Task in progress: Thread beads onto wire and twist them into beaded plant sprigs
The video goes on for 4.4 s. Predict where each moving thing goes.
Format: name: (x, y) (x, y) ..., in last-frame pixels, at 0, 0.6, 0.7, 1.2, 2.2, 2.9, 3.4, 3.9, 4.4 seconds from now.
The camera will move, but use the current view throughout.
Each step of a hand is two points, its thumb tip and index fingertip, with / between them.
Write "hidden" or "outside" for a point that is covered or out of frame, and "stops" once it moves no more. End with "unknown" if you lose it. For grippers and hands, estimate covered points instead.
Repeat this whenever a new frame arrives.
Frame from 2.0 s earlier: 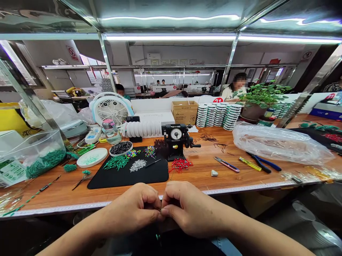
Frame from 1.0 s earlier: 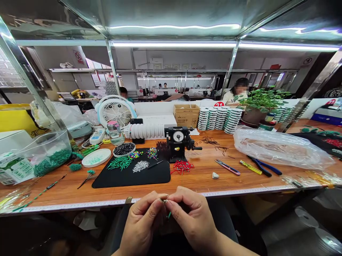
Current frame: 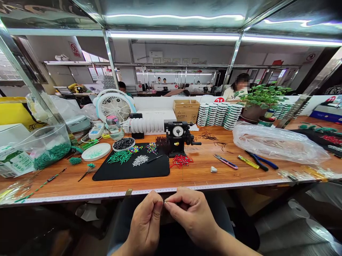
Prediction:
left hand: (160, 203)/(163, 216) (166, 197)/(162, 210) (165, 196)/(162, 209) (166, 196)/(163, 211) (165, 200)/(165, 214) (165, 198)/(164, 213) (166, 199)/(165, 214) (165, 204)/(166, 217) (164, 199)/(164, 214)

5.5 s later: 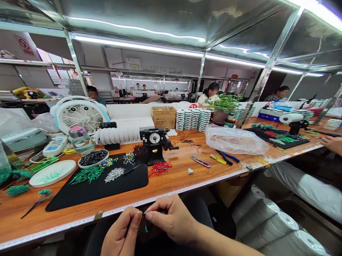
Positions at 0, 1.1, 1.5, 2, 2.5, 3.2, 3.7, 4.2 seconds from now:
thin beaded wire with green pieces: (145, 218) (147, 219) (147, 219) (145, 224) (142, 220) (150, 221) (157, 221) (157, 209)
black-handled needle tool: (132, 169) (132, 169) (132, 169) (132, 169) (132, 169) (132, 169) (137, 167) (148, 220)
right hand: (145, 216)/(142, 222) (148, 218)/(147, 225) (148, 218)/(147, 227) (149, 216)/(151, 224) (157, 205)/(157, 214) (153, 221)/(156, 238) (159, 218)/(159, 231) (162, 211)/(155, 214)

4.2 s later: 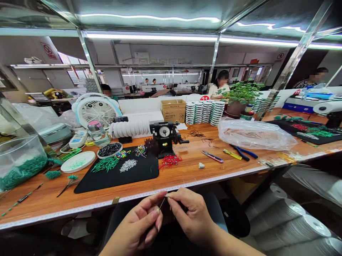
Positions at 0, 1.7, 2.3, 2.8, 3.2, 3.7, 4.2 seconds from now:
thin beaded wire with green pieces: (167, 200) (167, 194) (150, 200) (149, 199) (152, 203) (151, 204) (151, 200)
black-handled needle tool: (159, 209) (157, 196) (141, 206) (140, 207) (135, 201) (141, 208) (144, 206)
blue-handled pliers: (242, 151) (234, 150) (179, 202) (164, 204) (172, 208) (171, 207) (167, 208)
left hand: (162, 207)/(166, 197) (159, 183)/(163, 186) (149, 185)/(148, 190) (149, 187)/(148, 191) (147, 194)/(145, 210) (150, 192)/(149, 208) (150, 197)/(151, 201)
right hand: (172, 202)/(165, 204) (233, 152)/(236, 155) (184, 206)/(197, 223) (167, 213)/(176, 226) (180, 223)/(194, 225) (178, 218)/(180, 223) (169, 218)/(178, 230)

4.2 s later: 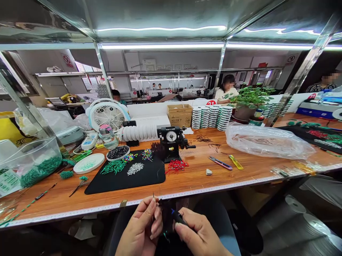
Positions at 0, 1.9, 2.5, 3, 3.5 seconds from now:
thin beaded wire with green pieces: (160, 205) (209, 154) (206, 152) (211, 150) (211, 152)
black-handled needle tool: (153, 210) (203, 163) (199, 156) (204, 156) (206, 154)
blue-handled pliers: (175, 214) (253, 154) stops
pink and blue thread snips: (221, 164) (219, 154) (222, 150) (219, 151) (219, 149)
left hand: (158, 202)/(159, 205) (206, 155)/(204, 153) (203, 148)/(204, 147) (209, 148)/(210, 147) (210, 146)/(211, 147)
right hand: (177, 225)/(186, 239) (221, 157)/(219, 159) (219, 149)/(213, 161) (217, 149)/(214, 160) (217, 153)/(216, 155)

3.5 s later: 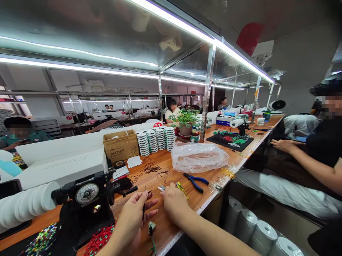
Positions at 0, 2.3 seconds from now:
thin beaded wire with green pieces: (150, 203) (150, 195)
black-handled needle tool: (144, 210) (143, 194)
yellow utility knife: (182, 191) (155, 193)
left hand: (149, 193)/(149, 194) (151, 184)/(148, 195)
right hand: (163, 193)/(164, 195) (156, 184)/(153, 200)

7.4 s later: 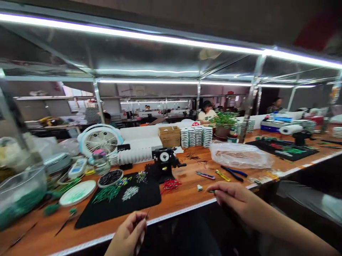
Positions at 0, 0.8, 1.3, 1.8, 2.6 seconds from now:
thin beaded wire with green pieces: (211, 191) (194, 209) (171, 213) (177, 210) (182, 207)
black-handled needle tool: (144, 222) (148, 179) (150, 187) stops
left hand: (144, 212)/(146, 215) (152, 185)/(153, 187) (181, 211)/(181, 222) (178, 213)/(176, 222) (176, 220)/(173, 226)
right hand: (213, 191)/(210, 197) (194, 202)/(204, 213) (172, 204)/(178, 219) (175, 195)/(182, 212) (185, 185)/(192, 197)

